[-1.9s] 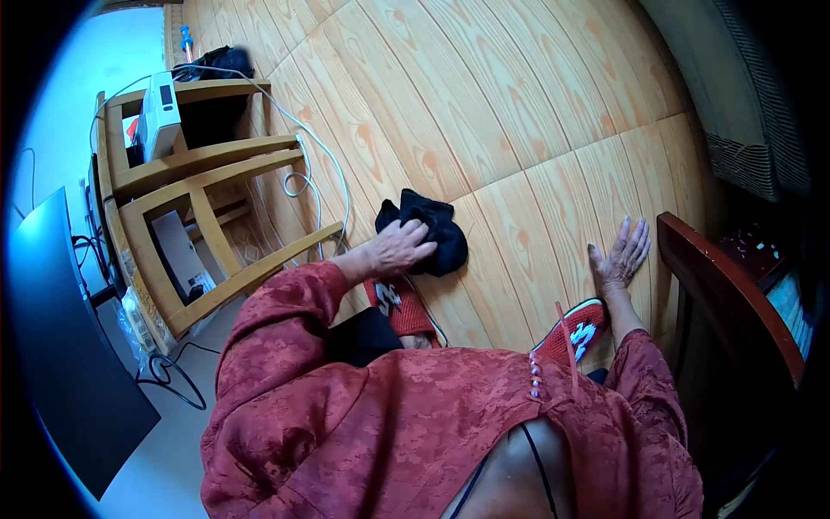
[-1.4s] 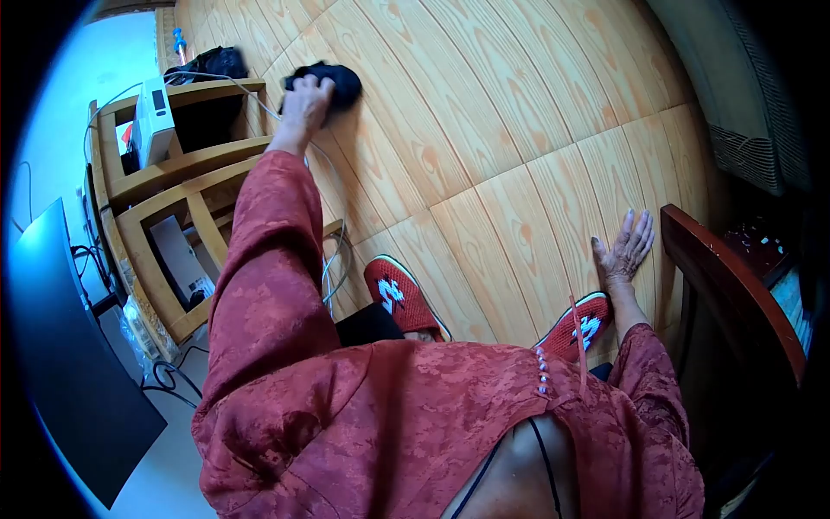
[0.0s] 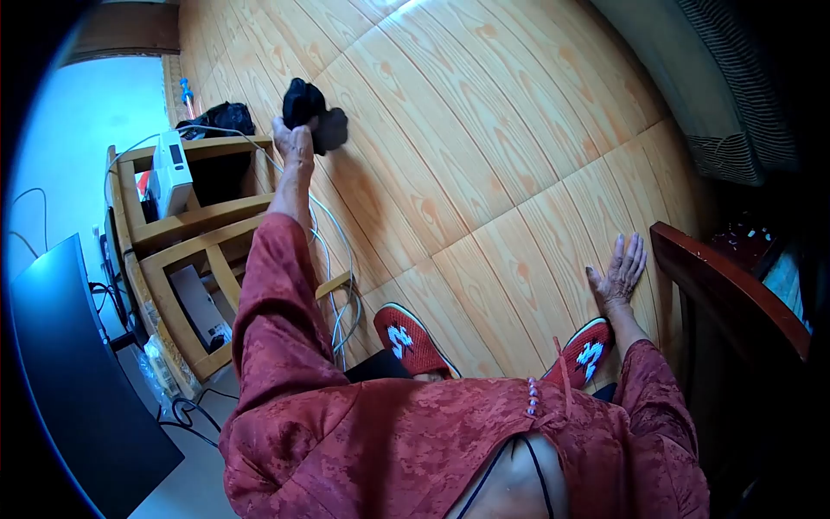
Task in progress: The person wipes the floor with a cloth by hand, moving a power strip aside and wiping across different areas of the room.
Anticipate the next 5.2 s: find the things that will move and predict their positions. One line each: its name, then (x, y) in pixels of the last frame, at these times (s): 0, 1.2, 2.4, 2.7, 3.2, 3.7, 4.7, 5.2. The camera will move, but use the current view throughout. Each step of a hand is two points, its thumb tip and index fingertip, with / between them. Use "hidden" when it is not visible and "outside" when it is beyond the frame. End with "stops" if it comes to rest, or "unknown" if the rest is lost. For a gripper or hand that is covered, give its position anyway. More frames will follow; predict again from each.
black cloth: (311, 112) (412, 152) (562, 146) (591, 174) (727, 98) (675, 182) (633, 99) (700, 212)
left hand: (311, 126)/(298, 113) (412, 161)/(396, 138) (375, 177)/(375, 142) (373, 163)/(374, 127) (368, 166)/(376, 128) (374, 180)/(373, 130) (389, 186)/(375, 142) (388, 188)/(376, 143)
right hand: (590, 265)/(623, 236) (589, 265)/(619, 231) (567, 170)/(566, 133) (600, 174)/(598, 139) (748, 114)/(732, 83) (706, 188)/(712, 174) (646, 112)/(653, 118) (705, 212)/(709, 224)

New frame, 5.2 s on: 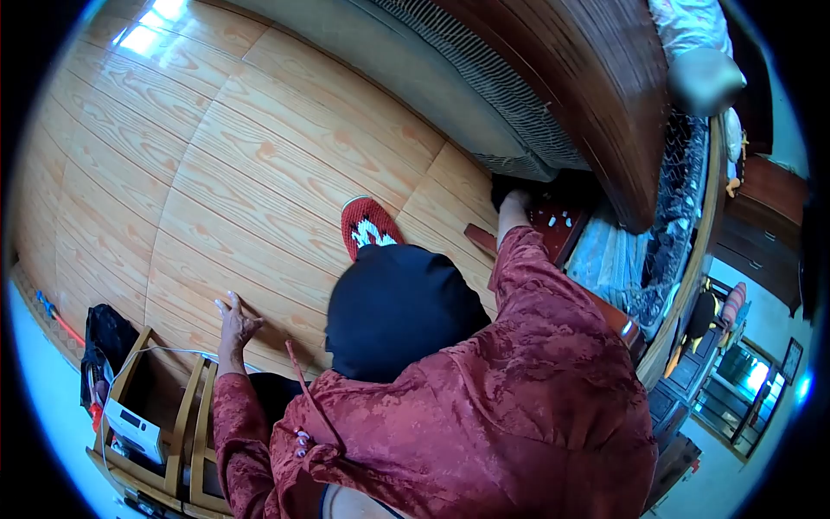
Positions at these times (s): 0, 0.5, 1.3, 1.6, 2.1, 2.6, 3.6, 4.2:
black cloth: (506, 189) (475, 175) (398, 146) (480, 215) (354, 101) (291, 76) (289, 116) (352, 112)
right hand: (511, 189)/(518, 193) (514, 183)/(528, 183) (411, 156)/(410, 132) (496, 200)/(503, 203) (339, 127)/(361, 104) (326, 76)/(321, 56) (319, 119)/(324, 101) (352, 117)/(393, 100)

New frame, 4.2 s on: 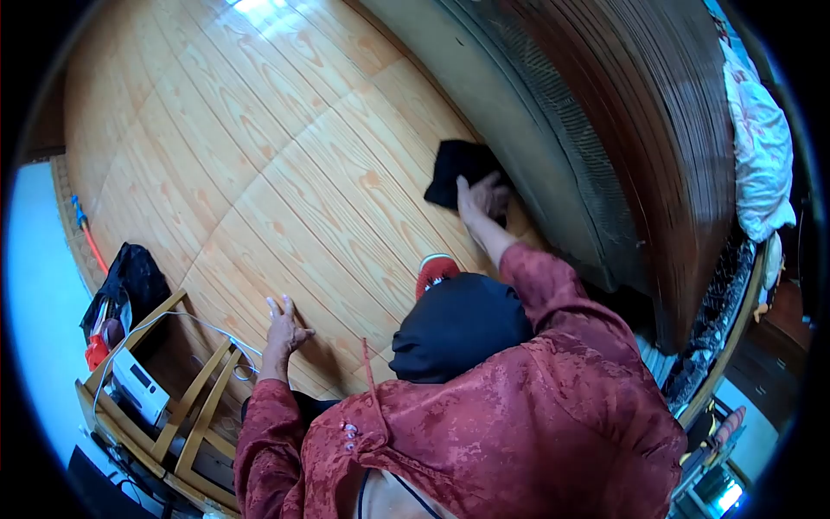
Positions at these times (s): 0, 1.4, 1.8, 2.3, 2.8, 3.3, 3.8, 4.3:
black cloth: (460, 173) (293, 95) (479, 208) (346, 106) (284, 238) (274, 222) (287, 336) (171, 227)
left hand: (312, 334)/(284, 294) (310, 335)/(283, 296) (310, 334)/(283, 296) (311, 334)/(284, 295) (309, 326)/(283, 295) (339, 232)/(318, 200) (298, 346)/(310, 331) (187, 246)/(182, 225)
right hand: (460, 178)/(500, 174) (315, 86)/(303, 79) (493, 209)/(503, 195) (360, 105)/(369, 102) (305, 214)/(291, 160) (503, 25)/outside unknown

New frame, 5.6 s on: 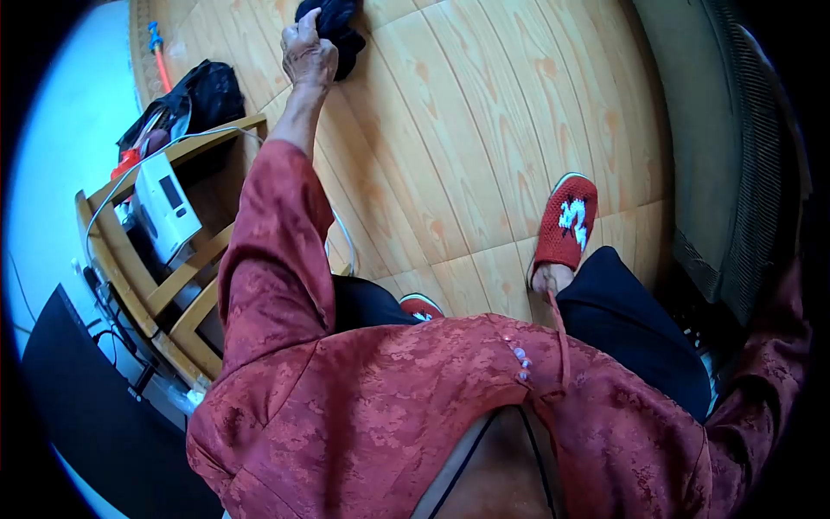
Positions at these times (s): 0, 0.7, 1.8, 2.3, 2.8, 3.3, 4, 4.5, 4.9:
black cloth: (336, 31) (339, 116) (322, 2) (382, 71) (408, 52) (411, 40) outside (601, 56) outside
left hand: (320, 41)/(324, 14) (319, 122)/(320, 118) (299, 34)/(300, 22) (418, 132)/(415, 103) (418, 114)/(420, 98) (412, 106)/(414, 93) outside (541, 134)/(561, 124) outside

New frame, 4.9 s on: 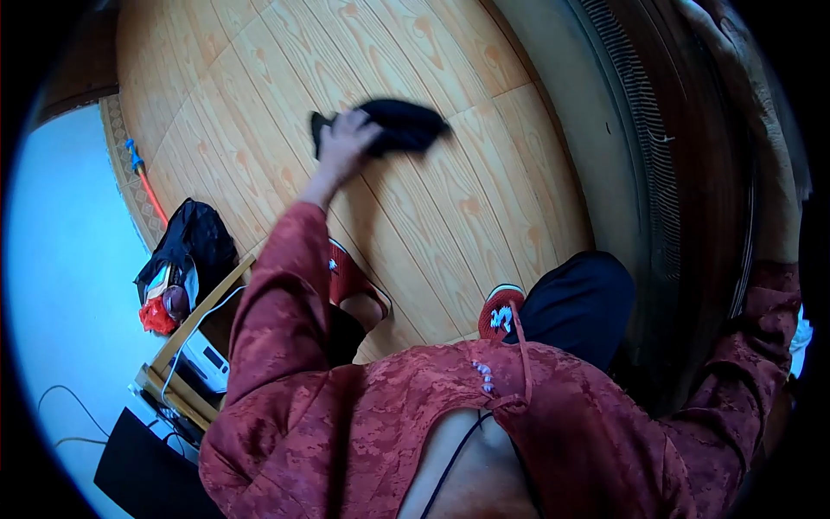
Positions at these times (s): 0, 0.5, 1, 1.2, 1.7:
black cloth: (390, 127) (466, 121) (554, 184) (509, 67) outside
left hand: (368, 144)/(378, 132) (465, 170)/(480, 144) (542, 200)/(553, 190) (523, 91)/(536, 77) outside

